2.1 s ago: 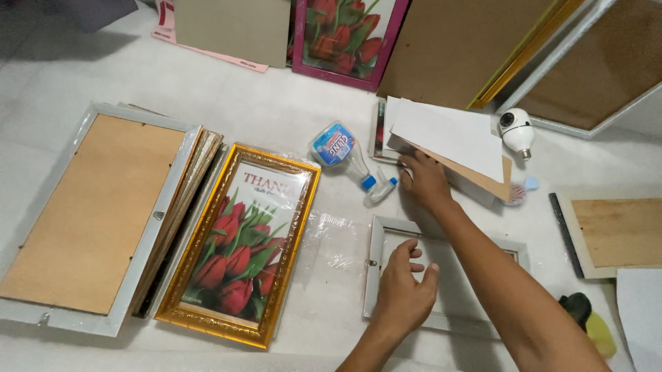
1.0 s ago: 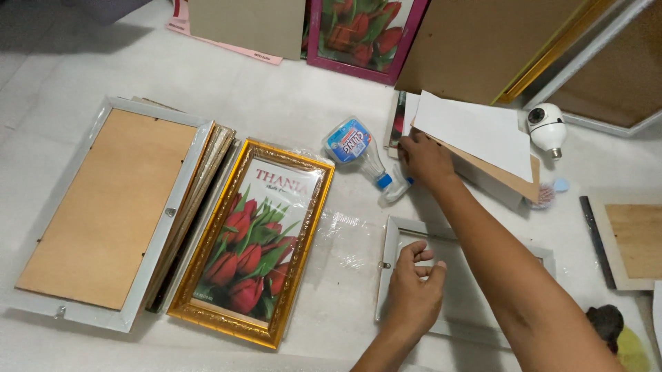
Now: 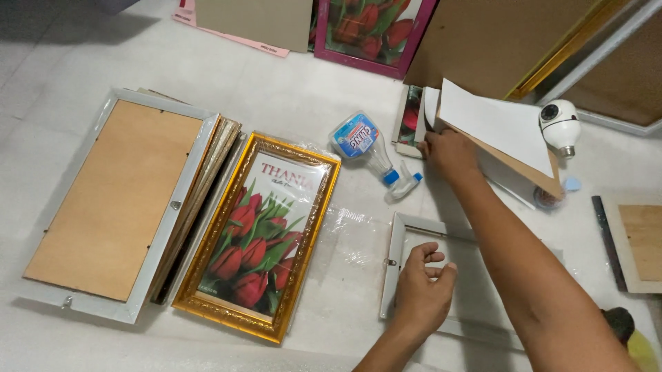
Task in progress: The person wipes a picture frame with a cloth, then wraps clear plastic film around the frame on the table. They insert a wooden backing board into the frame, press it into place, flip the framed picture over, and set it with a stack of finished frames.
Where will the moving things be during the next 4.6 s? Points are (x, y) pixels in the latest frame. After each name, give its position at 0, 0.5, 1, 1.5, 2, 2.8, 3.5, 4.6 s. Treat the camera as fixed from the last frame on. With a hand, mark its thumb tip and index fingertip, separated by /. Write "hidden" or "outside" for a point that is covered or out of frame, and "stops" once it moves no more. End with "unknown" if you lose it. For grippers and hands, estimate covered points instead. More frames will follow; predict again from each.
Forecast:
silver picture frame: (469, 284) (469, 284) (469, 284) (469, 284) (469, 284) (469, 284) (469, 284) (485, 291)
gray paper insert sheet: (430, 112) (432, 108) (436, 103) (438, 94) (443, 105) outside outside (606, 340)
left hand: (449, 268)/(434, 248) (455, 271)/(440, 252) (433, 256)/(401, 238) (434, 256)/(405, 237) (432, 254)/(413, 236) (406, 250)/(442, 235) (433, 282)/(422, 266) (440, 315)/(437, 279)
right hand: (420, 142)/(429, 144) (426, 146)/(434, 145) (417, 137)/(434, 143) (421, 143)/(428, 142) (447, 130)/(453, 131) outside/(655, 326) (588, 340)/(603, 304) (528, 343)/(530, 302)

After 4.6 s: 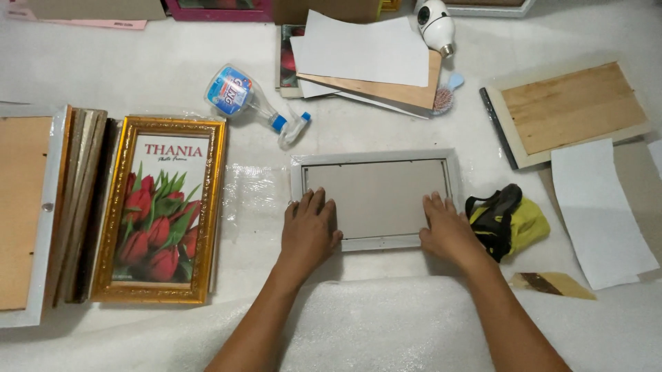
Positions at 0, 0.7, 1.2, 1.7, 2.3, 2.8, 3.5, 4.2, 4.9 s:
silver picture frame: (376, 200) (376, 206) (372, 207) (375, 207) (345, 216) (352, 215) (352, 215) (352, 215) (361, 218)
gray paper insert sheet: (376, 199) (357, 217) stops
clear plastic film: (255, 198) (255, 198) (255, 198) (254, 200) (322, 208) (318, 206) (347, 203) (345, 210) (350, 208)
left hand: (338, 232)/(332, 203) (221, 206)/(192, 200) (208, 212)/(184, 212) (226, 202)/(222, 210) (368, 236)/(359, 237) (381, 253)/(375, 235) (275, 203)/(259, 196) (276, 212)/(265, 209) (283, 222)/(283, 214)
right hand: (426, 233)/(428, 199) (425, 228)/(441, 195) (429, 227)/(446, 207) (430, 225)/(454, 200) (409, 230)/(431, 210) (384, 230)/(383, 215) (405, 221)/(404, 213) (399, 239)/(404, 203) (403, 243)/(406, 210)

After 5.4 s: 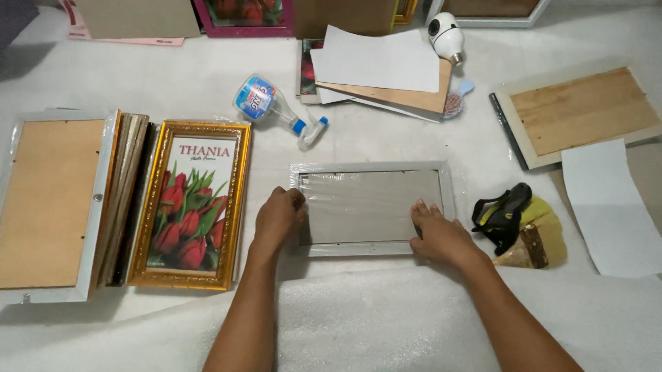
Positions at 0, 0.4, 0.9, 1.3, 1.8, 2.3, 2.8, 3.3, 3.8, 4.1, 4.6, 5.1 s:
wooden backing board: (388, 98) (388, 98) (388, 98) (388, 98) (388, 98) (388, 98) (388, 98) (388, 98) (387, 95) (381, 85) (368, 154) (377, 203)
black and yellow staple gun: (502, 216) (502, 216) (499, 218) (498, 213) (498, 213) (498, 213) (498, 213) (486, 226) (508, 221) stops
left hand: (302, 213)/(301, 203) (306, 213)/(305, 199) (312, 205)/(300, 184) (312, 208)/(295, 185) (315, 211)/(291, 188) (312, 211)/(289, 190) (313, 218)/(286, 176) (326, 216)/(299, 177) (322, 191)/(288, 165) (324, 188)/(291, 162) (278, 159)/(301, 165) (285, 188)/(291, 179)
right hand: (415, 240)/(415, 209) (413, 249)/(425, 217) (505, 208)/(521, 194) (508, 258)/(515, 250) (505, 245)/(512, 236) (503, 241)/(513, 233) (507, 234)/(520, 242) (482, 205)/(497, 221) (443, 104)/(450, 113) (447, 96)/(444, 102) (478, 185)/(469, 190) (470, 200)/(459, 190)

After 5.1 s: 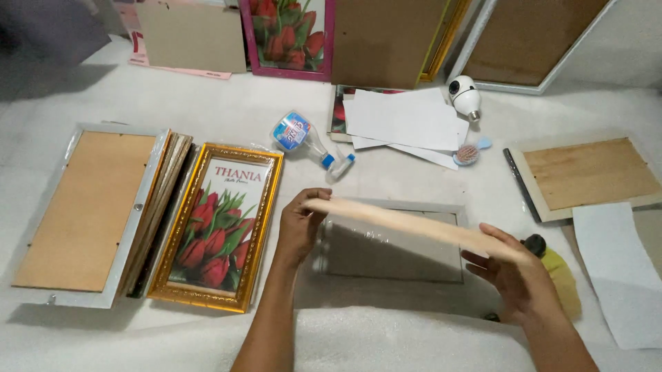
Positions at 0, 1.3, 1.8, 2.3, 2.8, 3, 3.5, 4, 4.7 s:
wooden backing board: (414, 225) (369, 234) (351, 230) (373, 237) (380, 239) (389, 240) (392, 241) stops
left hand: (328, 207)/(330, 201) (321, 214)/(308, 218) (304, 211)/(291, 213) (333, 225)/(304, 214) (334, 231)/(310, 221) (336, 234)/(315, 222) (329, 232)/(324, 227) (348, 225)/(329, 196) (351, 227)/(338, 211)
right hand: (492, 234)/(480, 226) (454, 278)/(450, 255) (450, 280)/(445, 254) (443, 282)/(444, 258) (446, 270)/(462, 254) (441, 271)/(460, 254) (439, 274)/(455, 253) (437, 280)/(452, 256) (436, 280)/(453, 257)

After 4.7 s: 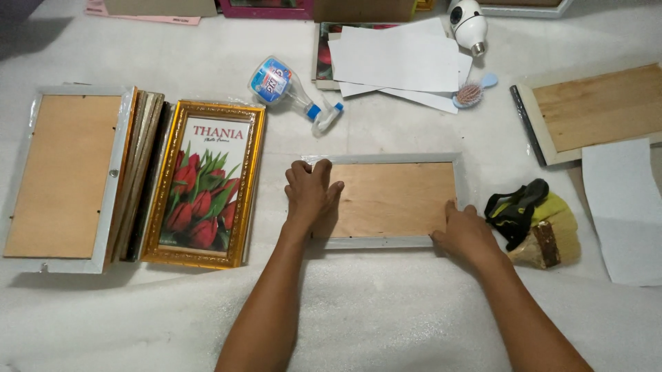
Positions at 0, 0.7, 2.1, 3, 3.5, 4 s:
left hand: (342, 183)/(328, 166) (340, 187)/(326, 169) (317, 189)/(312, 184) (339, 242)/(321, 188) (339, 226)/(312, 182) (339, 228)/(311, 178)
right hand: (432, 233)/(451, 207) (437, 237)/(453, 208) (437, 235)/(451, 202) (436, 227)/(449, 193) stops

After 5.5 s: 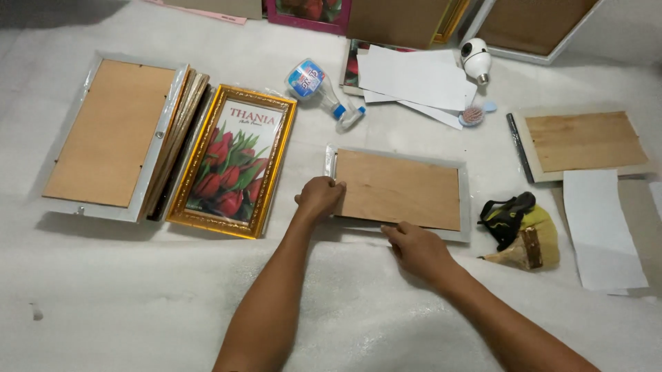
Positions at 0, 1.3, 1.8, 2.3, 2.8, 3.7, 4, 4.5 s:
left hand: (345, 186)/(336, 192) (337, 187)/(332, 189) (340, 188)/(333, 181) (340, 185)/(334, 177) (339, 188)/(335, 183) (343, 180)/(335, 177) (338, 180)/(333, 179) (340, 178)/(325, 163)
right hand: (393, 244)/(384, 233) (364, 239)/(366, 222) (393, 230)/(394, 219) (428, 236)/(438, 210) (432, 234)/(434, 214) (432, 237)/(434, 218) (430, 240)/(433, 220) (425, 240)/(432, 217)

